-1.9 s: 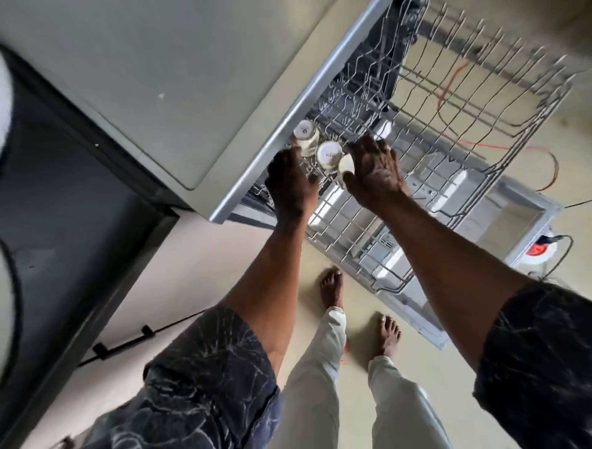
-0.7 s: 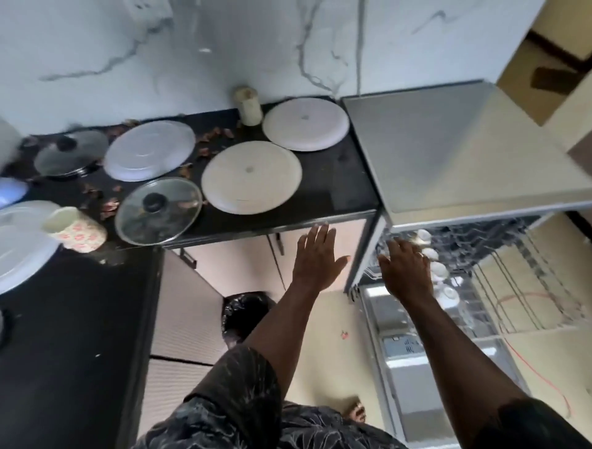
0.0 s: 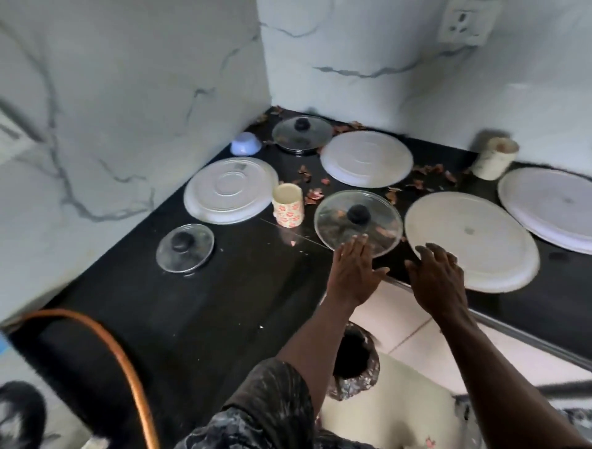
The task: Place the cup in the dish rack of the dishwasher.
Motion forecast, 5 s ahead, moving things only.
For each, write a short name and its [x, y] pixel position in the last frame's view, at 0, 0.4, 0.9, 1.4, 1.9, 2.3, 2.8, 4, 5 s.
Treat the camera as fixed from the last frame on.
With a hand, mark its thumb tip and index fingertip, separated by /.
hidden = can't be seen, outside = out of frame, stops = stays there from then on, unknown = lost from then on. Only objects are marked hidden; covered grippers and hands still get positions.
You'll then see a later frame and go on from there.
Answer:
red floral mug: [288, 206] [288, 206] [292, 204] [297, 203] [302, 201] [360, 159] [422, 164] [445, 159] [414, 185]
cream mug with dark pattern: [495, 158] [495, 158] [495, 158] [495, 158] [495, 158] [495, 158] [489, 156] [495, 168] [465, 203]
left hand: [386, 269]/[368, 243] [341, 233]/[324, 214] [318, 198]/[296, 176] [309, 201]/[297, 188] [316, 194]/[297, 179] [370, 168]/[359, 140] [430, 174]/[422, 144] [449, 168]/[452, 135] [417, 202]/[412, 165]
right hand: [410, 266]/[419, 253] [370, 229]/[374, 214] [389, 214]/[394, 197] [394, 199]/[396, 189] [418, 180]/[423, 170] [455, 169]/[460, 159] [483, 166]/[494, 146] [491, 172]/[521, 151] [455, 190]/[493, 156]

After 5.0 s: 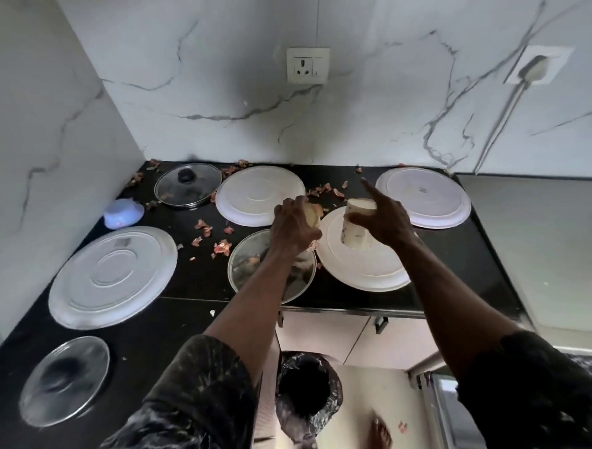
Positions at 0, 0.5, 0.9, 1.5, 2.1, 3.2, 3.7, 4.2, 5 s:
red floral mug: [311, 220] [372, 235] [523, 315] outside outside outside outside stops
cream mug with dark pattern: [357, 222] [427, 254] [576, 362] outside outside outside outside outside outside
left hand: [319, 235]/[303, 201] [382, 249]/[375, 212] [526, 332]/[538, 293] outside outside [578, 388]/outside [578, 382]/outside outside outside/[569, 381]
right hand: [345, 216]/[364, 179] [414, 250]/[441, 222] [560, 352]/outside outside outside outside outside outside outside

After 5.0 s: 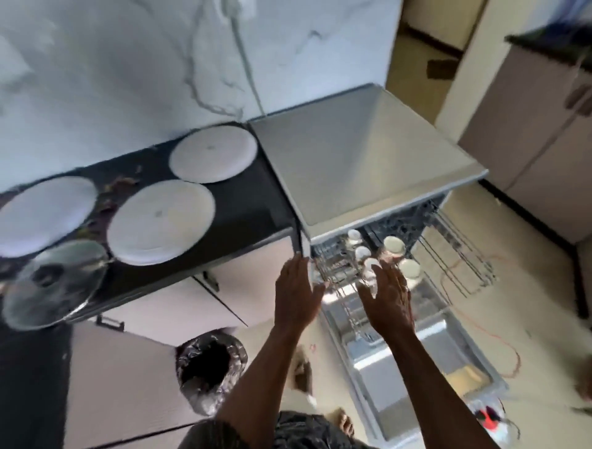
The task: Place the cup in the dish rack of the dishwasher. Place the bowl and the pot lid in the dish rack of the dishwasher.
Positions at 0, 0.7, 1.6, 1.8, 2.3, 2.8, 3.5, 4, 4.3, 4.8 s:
left hand: [325, 285]/[308, 258] [155, 297]/[125, 285] outside outside outside outside outside outside outside outside
right hand: [358, 284]/[373, 266] [198, 272]/[208, 251] outside outside outside outside outside outside outside outside

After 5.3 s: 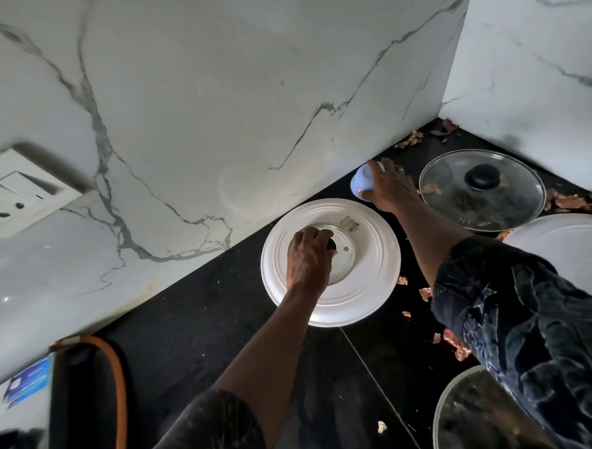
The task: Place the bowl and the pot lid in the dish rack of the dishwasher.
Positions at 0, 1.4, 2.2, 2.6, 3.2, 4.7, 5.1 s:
small glass pot lid: [327, 252] [329, 258] [452, 425] outside outside hidden hidden
small blue bowl: [369, 181] [396, 225] outside outside hidden hidden hidden
left hand: [332, 252]/[329, 237] [333, 257]/[331, 243] [464, 440]/[476, 408] outside outside unknown
right hand: [362, 192]/[373, 167] [382, 238]/[399, 196] outside outside unknown

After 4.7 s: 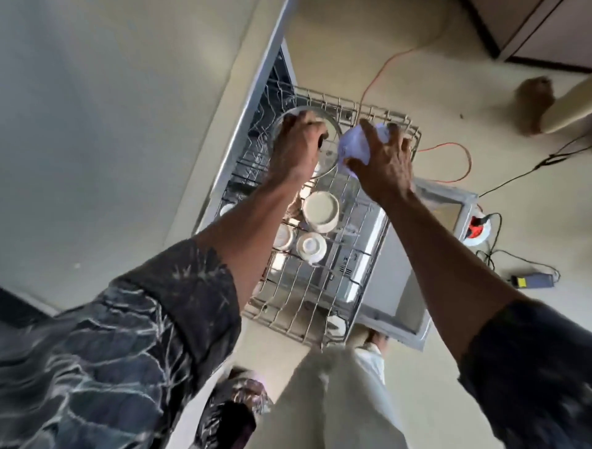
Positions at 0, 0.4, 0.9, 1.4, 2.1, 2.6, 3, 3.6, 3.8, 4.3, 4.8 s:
small glass pot lid: [308, 142] [308, 146] [308, 152] [305, 150] [301, 154] stops
small blue bowl: [361, 149] [357, 161] [359, 164] [357, 167] [364, 172] stops
left hand: [317, 142]/[322, 129] [320, 131]/[319, 131] [321, 140]/[315, 138] [310, 141]/[310, 133] [311, 157]/[304, 137] [320, 282]/[306, 264] [338, 354]/[301, 339] [332, 333]/[294, 321] [330, 336]/[292, 327] [367, 310]/[329, 307] [390, 284]/[378, 280]
right hand: [347, 161]/[366, 121] [344, 169]/[363, 137] [347, 183]/[362, 144] [345, 186]/[362, 148] [347, 183]/[363, 151] [353, 261]/[347, 228] [375, 310]/[348, 264] [345, 293]/[322, 249] [347, 301]/[321, 264] [394, 242]/[377, 223] [416, 215]/[392, 208]

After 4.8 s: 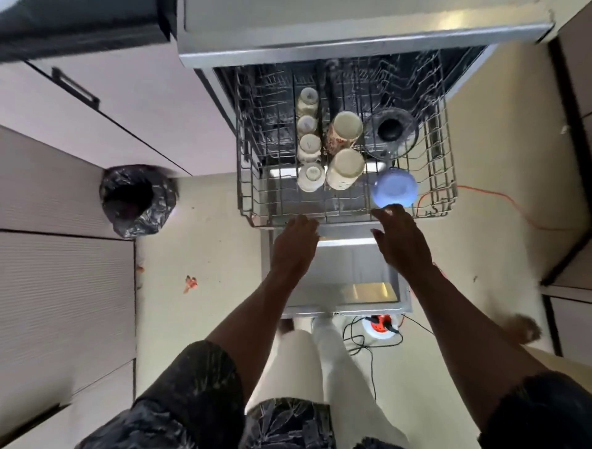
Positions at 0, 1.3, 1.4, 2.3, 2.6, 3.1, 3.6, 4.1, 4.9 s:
upper wire dishwasher rack: [344, 148] [345, 138] [345, 138] [339, 83] [340, 75] [340, 71] [337, 69] [332, 67] [332, 67]
left hand: [316, 237]/[314, 228] [309, 215]/[313, 209] [309, 215]/[312, 208] [303, 129]/[308, 127] [303, 109]/[308, 108] [304, 98]/[305, 99] [307, 88]/[303, 93] [301, 97]/[299, 91] [319, 159]/[315, 132]
right hand: [378, 235]/[376, 215] [367, 213]/[361, 208] [366, 211]/[361, 207] [360, 123]/[356, 121] [359, 103]/[355, 102] [354, 93]/[353, 91] [354, 90]/[355, 87] [351, 98]/[354, 90] [337, 150]/[334, 131]

